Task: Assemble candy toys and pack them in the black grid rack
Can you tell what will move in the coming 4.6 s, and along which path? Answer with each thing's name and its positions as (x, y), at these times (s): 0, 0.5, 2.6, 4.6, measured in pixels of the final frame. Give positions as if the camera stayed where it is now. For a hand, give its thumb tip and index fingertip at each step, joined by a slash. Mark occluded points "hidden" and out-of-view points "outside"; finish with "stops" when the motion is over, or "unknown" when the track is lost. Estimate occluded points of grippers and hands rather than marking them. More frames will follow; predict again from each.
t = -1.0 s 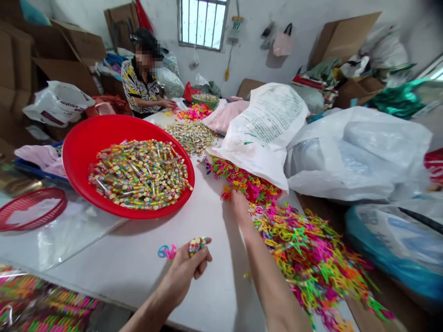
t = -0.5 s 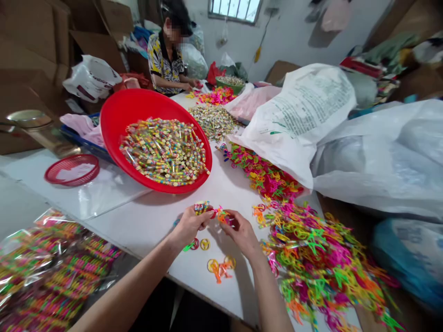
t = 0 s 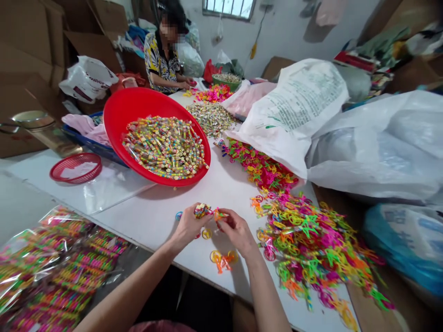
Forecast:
bunch of candy tubes: (202, 210) (190, 214) (188, 209) hidden
orange toy bicycle: (217, 217) (212, 215) (214, 218) (222, 240)
left hand: (213, 215)/(209, 212) (202, 215)/(202, 216) (199, 211)/(199, 209) unknown
right hand: (218, 219)/(216, 212) (219, 213)/(217, 210) (220, 227)/(222, 213) (225, 236)/(226, 242)

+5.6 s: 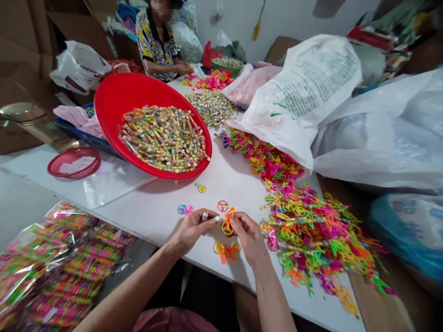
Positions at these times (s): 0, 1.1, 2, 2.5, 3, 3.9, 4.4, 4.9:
bunch of candy tubes: (209, 218) (187, 214) (208, 245) (208, 254) (203, 248) hidden hidden hidden
orange toy bicycle: (227, 219) (314, 224) hidden hidden hidden hidden hidden hidden
orange toy bicycle with yellow wheels: (226, 251) (226, 251) (221, 248) (222, 255) (216, 248) (287, 228) hidden hidden
pink toy bicycle with blue wheel: (186, 209) (186, 209) (186, 209) (186, 209) (186, 209) (189, 214) (221, 213) (248, 211)
left hand: (216, 223)/(218, 219) (205, 220)/(206, 212) (215, 245)/(218, 242) (214, 257)/(217, 255) (210, 252)/(212, 248) (178, 214)/(189, 207) (188, 196)/(189, 187) (178, 214)/(183, 212)
right hand: (227, 220)/(223, 221) (287, 231)/(289, 225) (227, 248)/(222, 248) (224, 253)/(225, 257) (216, 247)/(218, 250) (281, 227)/(284, 216) (225, 211)/(224, 212) (249, 216)/(247, 216)

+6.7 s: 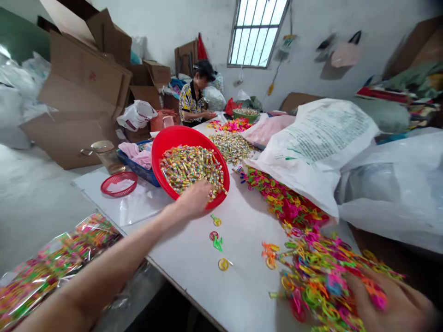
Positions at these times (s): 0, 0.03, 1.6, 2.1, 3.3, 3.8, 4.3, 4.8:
bunch of candy tubes: hidden hidden (235, 241) (221, 231) (219, 240) (221, 247) (202, 245) (223, 264)
handful of colorful toy bicycles: hidden hidden (254, 207) (240, 215) (229, 219) stops
yellow toy bicycle: hidden hidden hidden hidden hidden hidden (219, 258) (239, 274)
left hand: (213, 203)/(219, 198) (208, 195)/(214, 192) (241, 243)/(241, 234) (230, 231)/(228, 222) (225, 252)/(229, 250) (231, 256)/(230, 254) (216, 254)/(219, 246) (234, 263)/(229, 271)
right hand: (334, 266)/(334, 261) (337, 261)/(337, 255) (285, 210)/(284, 211) (271, 214)/(266, 210) unknown

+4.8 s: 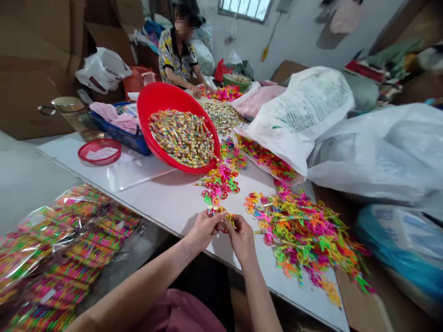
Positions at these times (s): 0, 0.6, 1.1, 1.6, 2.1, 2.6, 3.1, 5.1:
bunch of candy tubes: (215, 214) (212, 230) (216, 252) (208, 249) (217, 224) (218, 207) (227, 216) (216, 222)
yellow toy bicycle: (228, 219) (236, 234) (228, 240) (220, 248) hidden hidden hidden hidden
orange toy bicycle: (252, 201) (252, 201) (252, 201) (252, 201) (252, 201) (243, 207) (244, 218) (244, 218)
toy bicycle with red wheels: hidden hidden hidden hidden hidden hidden (249, 193) (226, 224)
left hand: (224, 212)/(220, 219) (218, 235)/(221, 231) (223, 270)/(225, 257) (215, 257)/(217, 253) (223, 228)/(224, 220) (226, 211)/(223, 209) (234, 215)/(233, 214) (225, 225)/(226, 220)
right hand: (224, 220)/(226, 222) (235, 239)/(236, 235) unknown

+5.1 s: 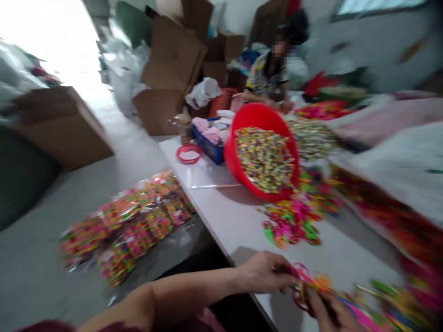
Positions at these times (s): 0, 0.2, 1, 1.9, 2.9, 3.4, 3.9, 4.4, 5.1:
bunch of candy tubes: hidden hidden hidden (278, 171) (281, 235) (275, 230) (280, 238) (269, 233) (269, 230)
left hand: (301, 286)/(301, 278) (295, 265)/(296, 255) (260, 216)/(267, 217) (288, 178)/(289, 177) (295, 239)/(291, 237) (287, 232)/(282, 234) (299, 255)/(294, 244) (274, 234)/(272, 229) (283, 242)/(281, 238)

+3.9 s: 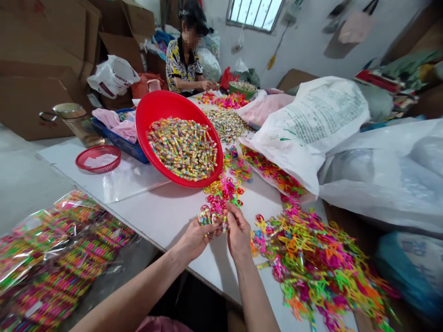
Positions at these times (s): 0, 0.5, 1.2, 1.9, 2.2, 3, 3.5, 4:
bunch of candy tubes: (210, 219) (199, 221) (201, 216) (203, 237) (214, 238) (213, 193) (208, 228) (199, 217)
pink toy bicycle with red wheels: hidden hidden (226, 225) (221, 240) (242, 236) hidden hidden hidden
green toy bicycle: hidden hidden (245, 210) (245, 210) (245, 210) (245, 210) (235, 219) (217, 215)
left hand: (222, 227)/(220, 219) (204, 219)/(203, 214) (212, 222)/(211, 218) (215, 241)/(212, 237) (223, 240)/(221, 234) (223, 195)/(220, 195) (219, 233)/(217, 239) (210, 218)/(206, 219)
right hand: (229, 212)/(225, 204) (214, 217)/(206, 208) (232, 229)/(229, 225) (224, 235)/(225, 245) (254, 237)/(250, 244) (245, 208)/(241, 206) (227, 231)/(226, 219) (215, 224)/(217, 212)

